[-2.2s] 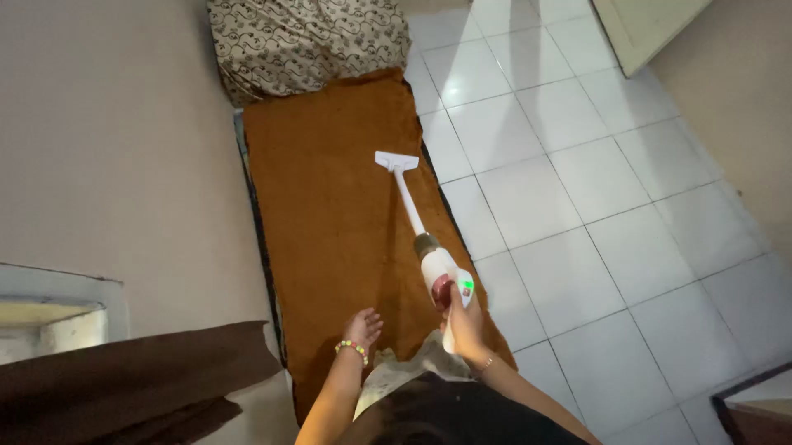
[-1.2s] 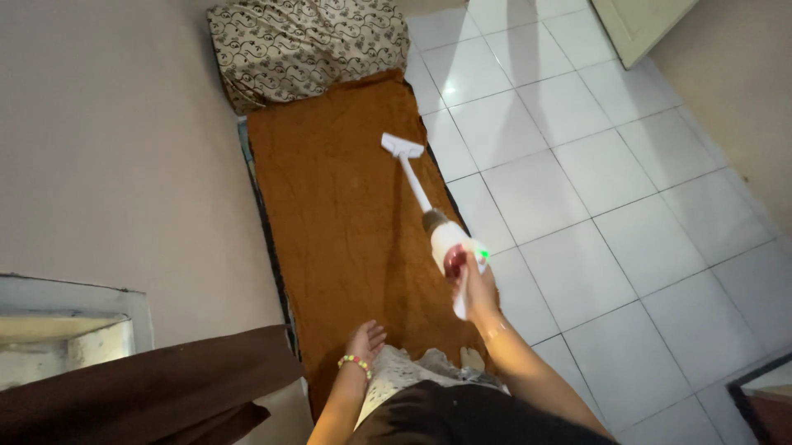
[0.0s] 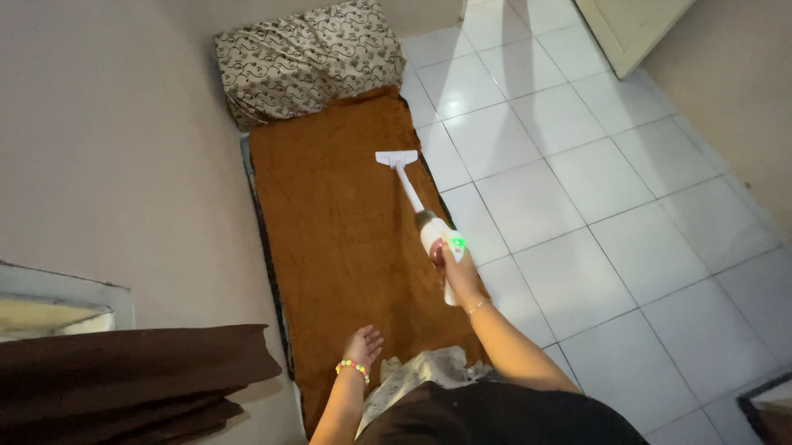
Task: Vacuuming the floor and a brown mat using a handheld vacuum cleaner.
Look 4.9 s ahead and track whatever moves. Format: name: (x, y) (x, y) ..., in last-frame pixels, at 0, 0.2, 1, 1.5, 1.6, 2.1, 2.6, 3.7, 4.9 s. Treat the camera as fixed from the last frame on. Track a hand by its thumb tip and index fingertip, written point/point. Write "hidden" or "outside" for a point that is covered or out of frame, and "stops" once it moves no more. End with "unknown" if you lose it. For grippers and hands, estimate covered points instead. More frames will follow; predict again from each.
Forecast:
white handheld stick vacuum cleaner: (424, 220) (419, 229) (427, 235) (574, 393) (572, 390) (528, 279) (524, 217) (563, 272) outside
left hand: (367, 319)/(376, 317) (356, 319)/(365, 317) (360, 334)/(366, 331) (511, 369)/(513, 377) (527, 373)/(529, 380) (489, 325)/(491, 325) (493, 297)/(495, 298) (512, 389)/(511, 384) outside
right hand: (444, 244)/(445, 249) (438, 261)/(440, 264) (445, 262)/(455, 269) outside outside (568, 316)/(566, 319) (568, 232)/(564, 243) (578, 289)/(582, 300) outside

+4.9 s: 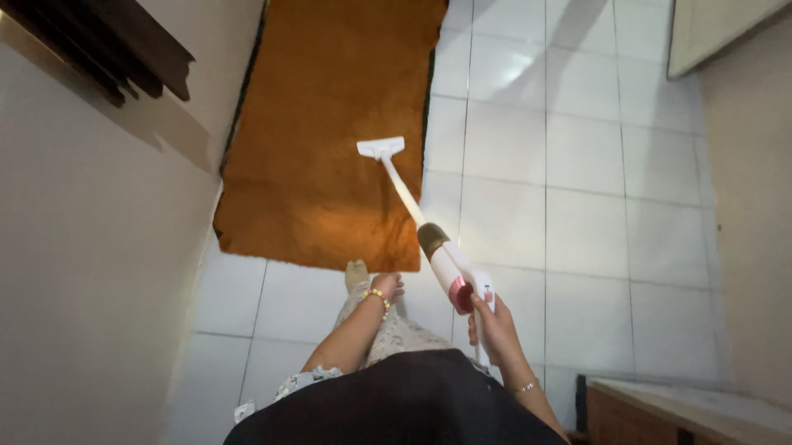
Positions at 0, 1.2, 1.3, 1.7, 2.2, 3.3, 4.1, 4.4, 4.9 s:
white handheld stick vacuum cleaner: (432, 237) (452, 247) (449, 244) (430, 218) (390, 150) outside outside (356, 61) (386, 139)
left hand: (404, 268)/(407, 270) (411, 279)/(411, 279) (408, 279)/(409, 280) (388, 260)/(391, 262) (340, 190)/(340, 197) (320, 82)/(324, 88) (309, 129)/(313, 133) (330, 163)/(334, 165) (359, 176)/(360, 180)
right hand: (475, 295)/(471, 298) (495, 300)/(480, 307) (486, 301)/(476, 307) (459, 269)/(458, 275) (415, 190)/(415, 200) outside (362, 4)/(359, 24) (385, 81)/(385, 99) (422, 163)/(420, 180)

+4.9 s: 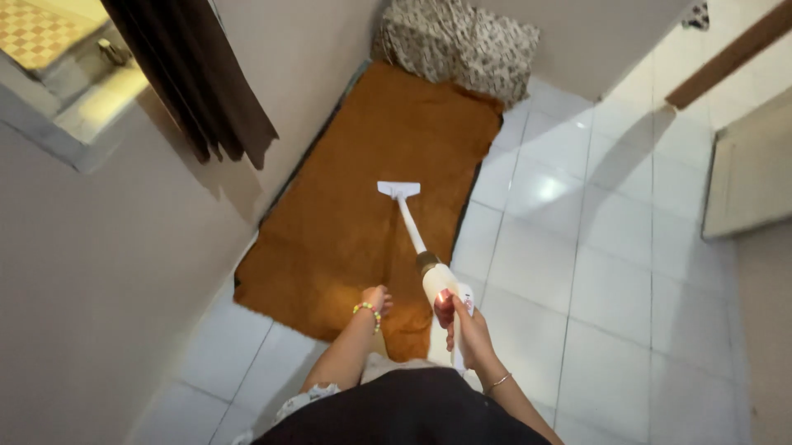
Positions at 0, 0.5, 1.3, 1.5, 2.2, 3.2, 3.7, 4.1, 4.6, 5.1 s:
white handheld stick vacuum cleaner: (427, 262) (432, 327) (440, 318) (451, 326) (457, 322) (428, 312) (414, 313) (403, 322) (372, 295) (368, 300)
left hand: (390, 281)/(390, 284) (397, 337)/(400, 343) (431, 294)/(445, 303) (447, 305)/(451, 309) (454, 308)/(454, 285) (444, 284)/(436, 268) (420, 271)/(421, 270) (408, 282)/(413, 289) (382, 277)/(374, 273) (355, 304)/(380, 320)
right hand: (456, 296)/(450, 309) (467, 384)/(461, 395) (498, 413)/(497, 420) outside outside (406, 421)/(413, 398) (411, 426)/(419, 425) (416, 435)/(427, 433) (391, 368)/(396, 366) (409, 365)/(392, 366)

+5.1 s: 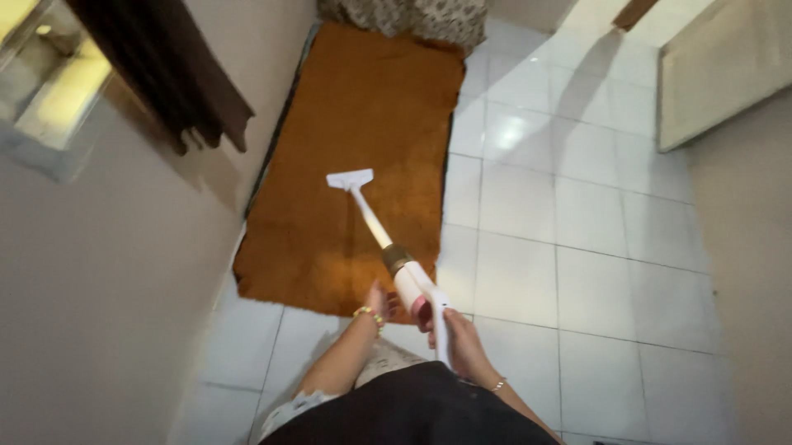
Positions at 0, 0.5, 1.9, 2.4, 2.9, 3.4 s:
white handheld stick vacuum cleaner: (396, 258) (422, 256) (317, 155) (304, 104) (339, 132) (390, 204)
left hand: (377, 267)/(402, 278) (400, 282)/(414, 285) (292, 191)/(299, 198) (270, 178)/(287, 179) (327, 187)/(338, 189) (393, 251)/(404, 257)
right hand: (449, 309)/(432, 314) (458, 299)/(443, 305) (336, 184)/(338, 192) (316, 124)/(310, 130) (367, 150)/(358, 159) (426, 228)/(412, 239)

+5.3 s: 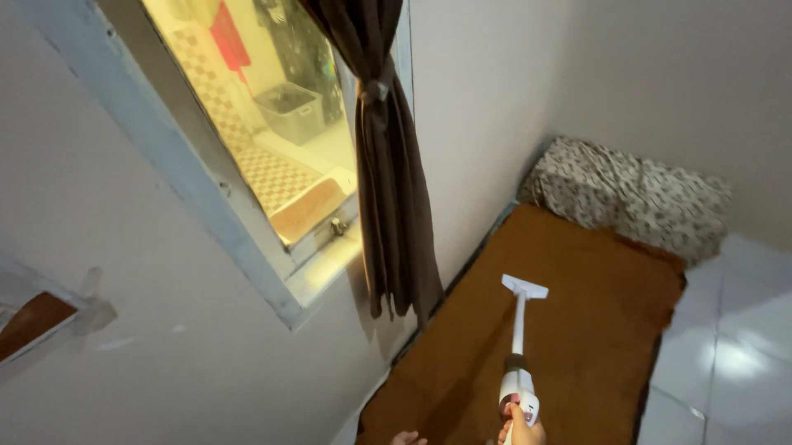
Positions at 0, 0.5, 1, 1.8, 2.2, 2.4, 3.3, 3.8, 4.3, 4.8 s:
white handheld stick vacuum cleaner: (516, 363) (530, 312) (542, 267) (483, 313) (465, 386) (458, 443) outside (496, 365) (546, 298) (584, 254)

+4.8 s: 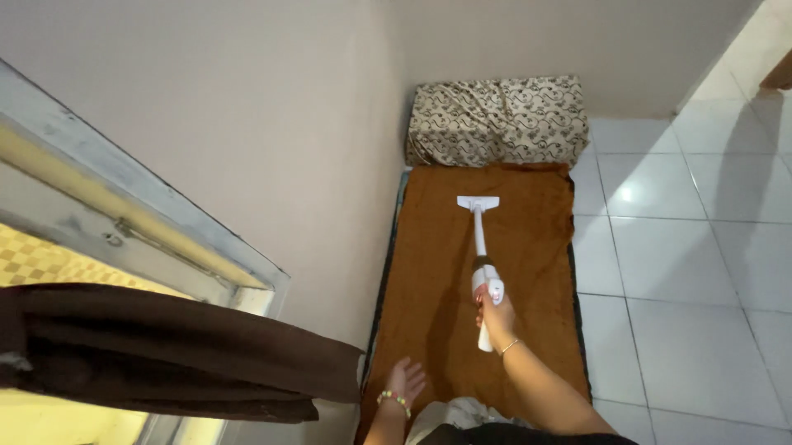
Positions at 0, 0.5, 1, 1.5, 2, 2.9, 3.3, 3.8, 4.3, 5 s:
white handheld stick vacuum cleaner: (483, 262) (490, 308) outside outside outside (590, 402) (599, 302) (596, 231) (581, 279) outside
left hand: (406, 350)/(411, 351) (380, 416)/(386, 414) outside outside outside (515, 423)/(515, 424) (503, 379)/(504, 382) (531, 364)/(533, 366) (513, 422)/(514, 422) outside
right hand: (483, 286)/(485, 297) (502, 333)/(503, 342) outside outside outside outside (629, 342)/(630, 350) (620, 251)/(623, 262) (596, 305)/(596, 315) outside

